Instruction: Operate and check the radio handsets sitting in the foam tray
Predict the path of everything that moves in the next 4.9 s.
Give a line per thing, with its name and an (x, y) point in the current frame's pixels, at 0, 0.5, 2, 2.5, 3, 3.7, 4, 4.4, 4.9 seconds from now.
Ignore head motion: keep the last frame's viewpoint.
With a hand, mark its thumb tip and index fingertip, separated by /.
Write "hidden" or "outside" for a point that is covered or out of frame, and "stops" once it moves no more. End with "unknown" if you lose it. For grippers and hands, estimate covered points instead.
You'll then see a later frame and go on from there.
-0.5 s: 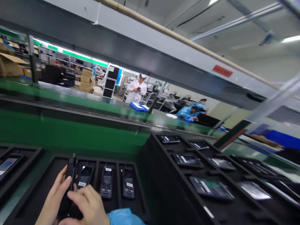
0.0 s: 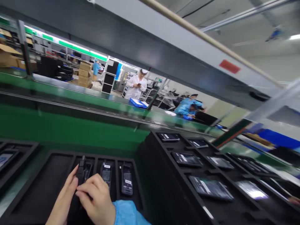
black radio handset: (80, 180) (74, 177) (69, 173) (39, 188) (46, 181) stops
black radio handset: (80, 179) (80, 179) (80, 179) (80, 179) (84, 173) (78, 180) (78, 176) (77, 174) (78, 177)
left hand: (75, 173)/(79, 166) (71, 171)/(69, 156) (71, 178)/(63, 154) (70, 171)/(67, 155) (83, 167)/(81, 156) (81, 169)/(85, 158) (79, 168)/(79, 158) (78, 169)/(69, 156) (78, 179)/(74, 152)
right hand: (77, 194)/(75, 188) (76, 199)/(78, 170) (80, 200)/(84, 165) (106, 169)/(103, 156) (86, 185)/(83, 176) (86, 181)/(84, 179) (83, 189)/(78, 186) (83, 187)/(85, 164) (76, 202)/(81, 166)

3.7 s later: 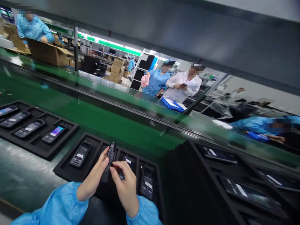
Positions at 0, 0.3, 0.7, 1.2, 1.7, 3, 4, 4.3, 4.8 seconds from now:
black radio handset: (127, 165) (127, 165) (127, 165) (127, 165) (127, 165) (125, 173) (121, 169) (109, 160) (109, 160)
left hand: (108, 154)/(110, 147) (106, 153)/(106, 145) (105, 154)/(98, 141) (105, 162)/(102, 139) (107, 167)/(102, 142) (105, 167)/(106, 147) (118, 167)/(119, 155) (107, 154)/(108, 147) (109, 157)/(110, 150)
right hand: (111, 166)/(109, 164) (107, 172)/(104, 168) (108, 171)/(110, 152) (102, 181)/(107, 152) (103, 177)/(111, 151) (123, 163)/(130, 151) (118, 159)/(122, 145) (114, 169)/(114, 154) (113, 169)/(107, 166)

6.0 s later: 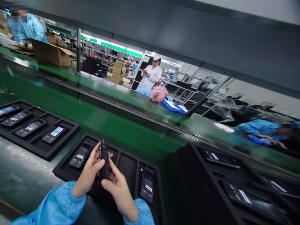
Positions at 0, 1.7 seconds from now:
left hand: (104, 157)/(100, 142) (102, 167)/(99, 144)
right hand: (98, 187)/(107, 156) (94, 198)/(100, 162)

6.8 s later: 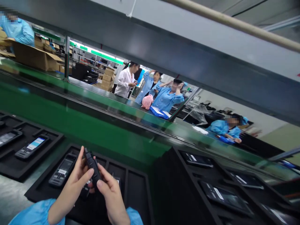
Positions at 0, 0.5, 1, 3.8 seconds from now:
black radio handset: (93, 170) (87, 173) (86, 173) (90, 176)
left hand: (93, 166)/(80, 148) (88, 175)/(78, 152) (87, 177)/(78, 153) unknown
right hand: (95, 181)/(95, 162) (86, 192)/(90, 167) (85, 196)/(89, 167) (89, 180)/(87, 166)

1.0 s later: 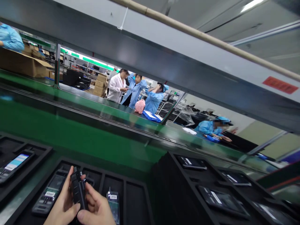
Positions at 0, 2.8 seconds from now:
right hand: (77, 223)/(82, 183) (82, 202)/(80, 183)

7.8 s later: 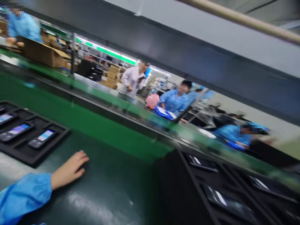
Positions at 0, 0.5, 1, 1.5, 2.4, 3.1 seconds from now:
black foam tray with four lit handsets: (26, 133) (15, 132) (45, 159) (103, 170) (106, 173) (106, 173)
left hand: (78, 168)/(85, 161) (48, 161)/(50, 158) (81, 206)/(98, 183) (74, 179)/(80, 167) (76, 172)/(80, 164) (75, 172)/(80, 165)

